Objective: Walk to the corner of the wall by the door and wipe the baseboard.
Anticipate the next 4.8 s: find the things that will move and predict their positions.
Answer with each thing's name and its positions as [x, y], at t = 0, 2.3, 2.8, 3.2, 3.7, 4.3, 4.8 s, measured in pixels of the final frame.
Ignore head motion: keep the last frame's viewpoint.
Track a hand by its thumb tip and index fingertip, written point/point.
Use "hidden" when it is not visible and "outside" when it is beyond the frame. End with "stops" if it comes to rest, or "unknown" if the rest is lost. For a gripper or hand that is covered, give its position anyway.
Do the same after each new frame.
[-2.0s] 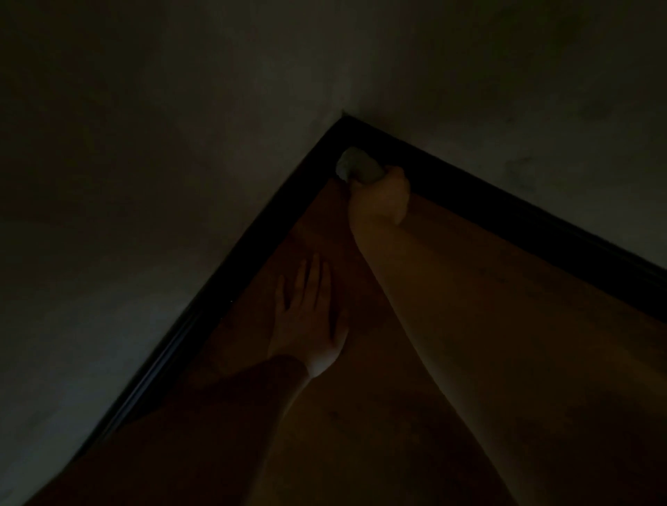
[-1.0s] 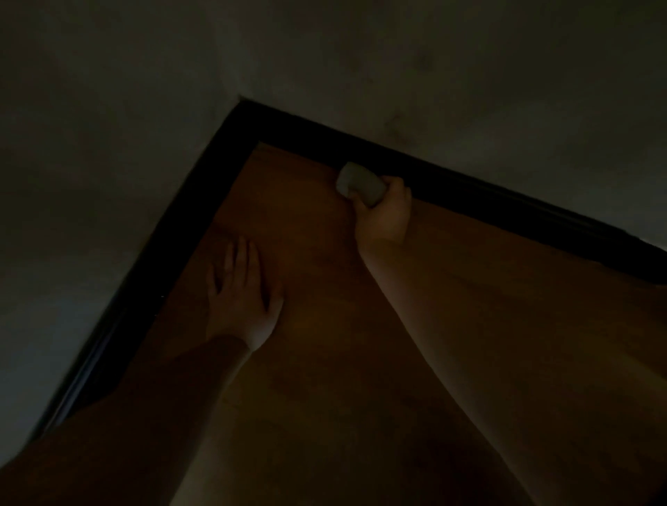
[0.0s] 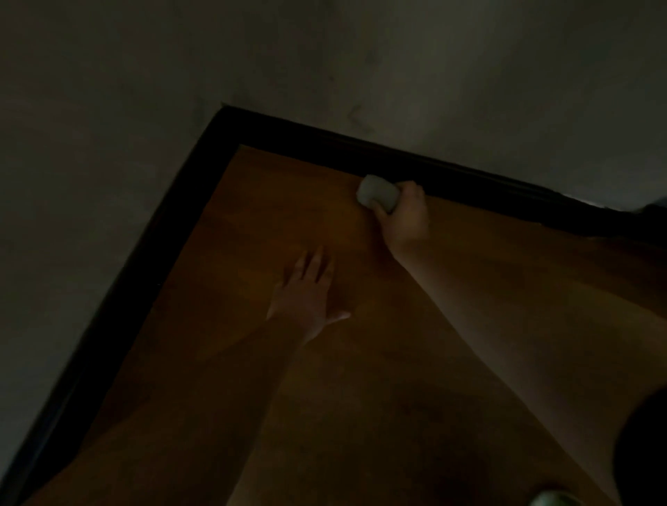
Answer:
grey textured cleaning cloth: [378, 194] [642, 248] [428, 201] [275, 161] [235, 125] [309, 154] [323, 147]
left hand: [349, 308]/[330, 251] [448, 354]/[456, 282] [337, 281]/[315, 231] [281, 311]/[233, 244] [282, 311]/[236, 243] [282, 306]/[236, 241] [284, 297]/[242, 241]
right hand: [376, 200]/[395, 188] [636, 248]/[653, 249] [420, 206]/[441, 198] [269, 169]/[289, 155] [227, 129]/[252, 129] [304, 160]/[323, 155] [318, 148]/[341, 143]

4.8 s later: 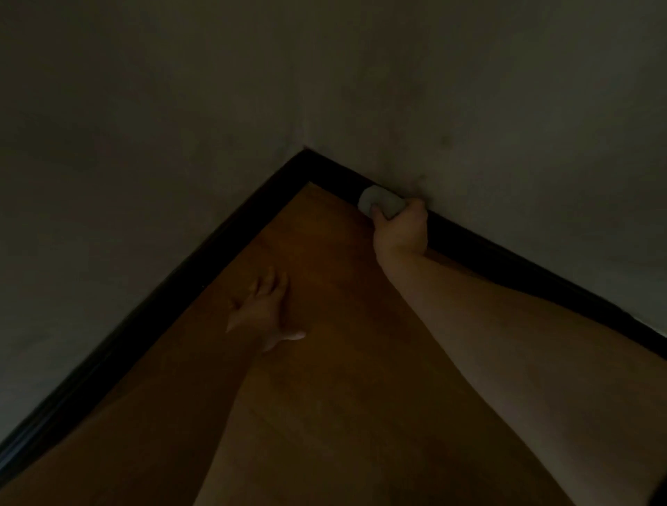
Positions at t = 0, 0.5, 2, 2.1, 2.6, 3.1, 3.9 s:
grey textured cleaning cloth: [381, 202] [449, 251] [563, 300] [589, 315] outside [597, 362] [355, 190]
left hand: [306, 332]/[284, 267] [310, 329]/[311, 271] [422, 405]/[425, 342] [436, 420]/[442, 354] [459, 439]/[476, 375] [396, 381]/[407, 328] [336, 330]/[326, 270]
right hand: [377, 203]/[400, 203] [445, 250]/[464, 253] [556, 302]/[580, 305] [583, 317]/[608, 320] outside [588, 361]/[618, 370] [349, 196]/[364, 200]

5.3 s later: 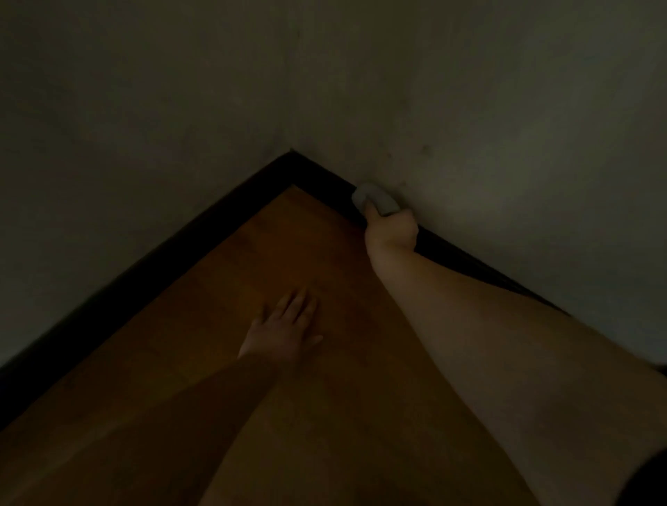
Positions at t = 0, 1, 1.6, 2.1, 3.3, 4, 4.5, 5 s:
grey textured cleaning cloth: [375, 199] [412, 220] [548, 313] [556, 297] [633, 357] outside outside outside
left hand: [321, 331]/[315, 292] [348, 386]/[349, 322] [383, 411]/[390, 354] [460, 450]/[469, 388] [483, 485]/[491, 411] [502, 486]/[512, 416] [511, 491]/[522, 424] [517, 499]/[521, 433]
right hand: [371, 198]/[389, 209] [405, 221]/[422, 230] [537, 318]/[562, 322] [547, 303]/[560, 312] [633, 360]/[643, 366] outside outside outside

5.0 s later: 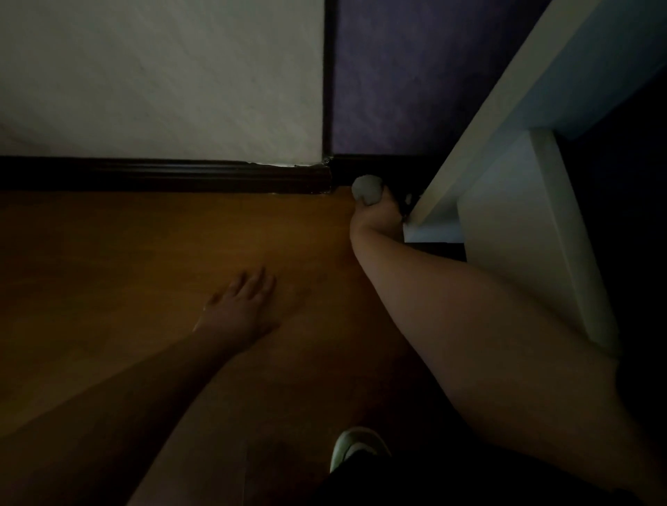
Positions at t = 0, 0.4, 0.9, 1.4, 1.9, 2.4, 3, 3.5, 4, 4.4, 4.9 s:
grey textured cleaning cloth: [367, 190] [345, 197] [386, 181] [345, 183] [387, 173] [383, 161] [335, 157] [354, 198] [347, 184] [322, 182] [233, 231]
left hand: [278, 321]/[272, 275] [266, 318]/[271, 277] [267, 320]/[273, 275] [273, 316]/[276, 273] [281, 315]/[277, 270] [288, 312]/[277, 270] [287, 314]/[278, 272] [283, 319]/[279, 276] [285, 313]/[280, 275] [257, 283]/[252, 245] [141, 285]/[138, 224]
right hand: [367, 198]/[376, 187] [337, 205]/[352, 187] [380, 188]/[407, 181] [333, 189]/[353, 175] [379, 178]/[411, 176] [373, 163]/[398, 154] [321, 168]/[339, 144] [349, 206]/[365, 187] [341, 185]/[349, 172] [320, 185]/[332, 172] [225, 230]/[238, 212]

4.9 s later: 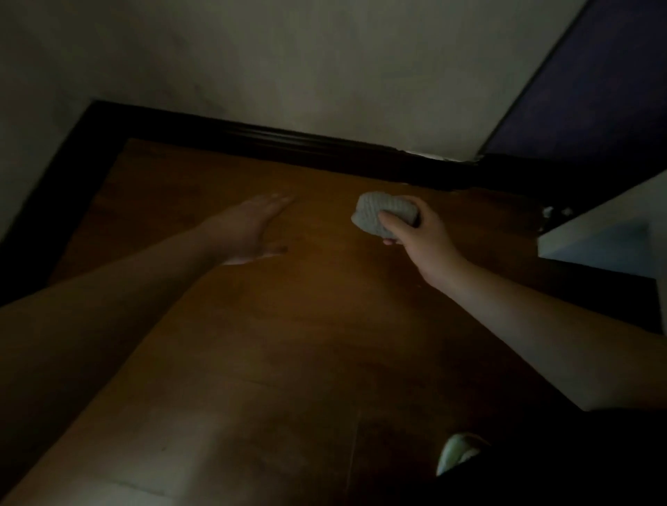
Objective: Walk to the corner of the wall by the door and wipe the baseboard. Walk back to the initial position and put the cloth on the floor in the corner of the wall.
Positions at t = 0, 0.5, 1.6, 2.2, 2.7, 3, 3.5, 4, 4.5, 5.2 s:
grey textured cleaning cloth: [384, 214] [325, 247] hidden hidden hidden hidden hidden hidden hidden hidden
left hand: [287, 249]/[292, 193] [286, 284]/[280, 224] unknown
right hand: [381, 212]/[389, 197] [316, 243]/[330, 234] unknown

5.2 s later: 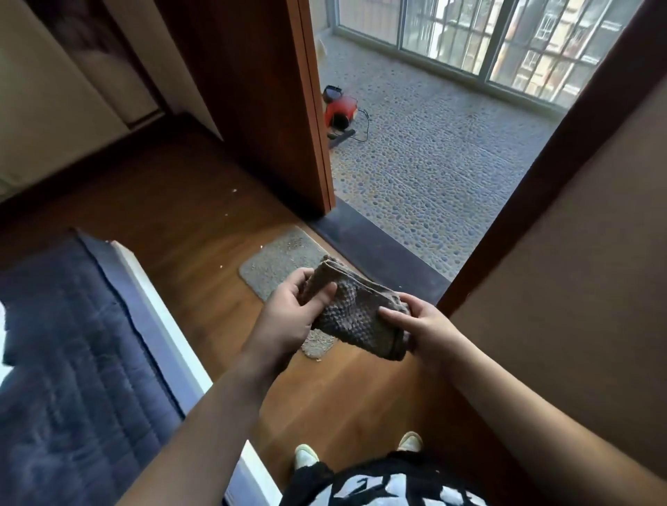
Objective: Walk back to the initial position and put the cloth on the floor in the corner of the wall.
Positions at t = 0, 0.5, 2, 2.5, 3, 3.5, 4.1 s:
grey textured cleaning cloth: [353, 309] [320, 325] [369, 327] [330, 345] [235, 298] [132, 250] [140, 171]
left hand: [335, 283]/[335, 279] [306, 321]/[318, 304] [327, 279]/[333, 280] [302, 302]/[312, 299] [172, 281]/[204, 280] [66, 234]/[88, 228] [87, 143]/[127, 156]
right hand: [377, 314]/[372, 298] [346, 314]/[338, 297] [423, 261]/[409, 273] [359, 304]/[342, 309] [261, 244]/[253, 253] [167, 210]/[160, 212] [166, 150]/[159, 162]

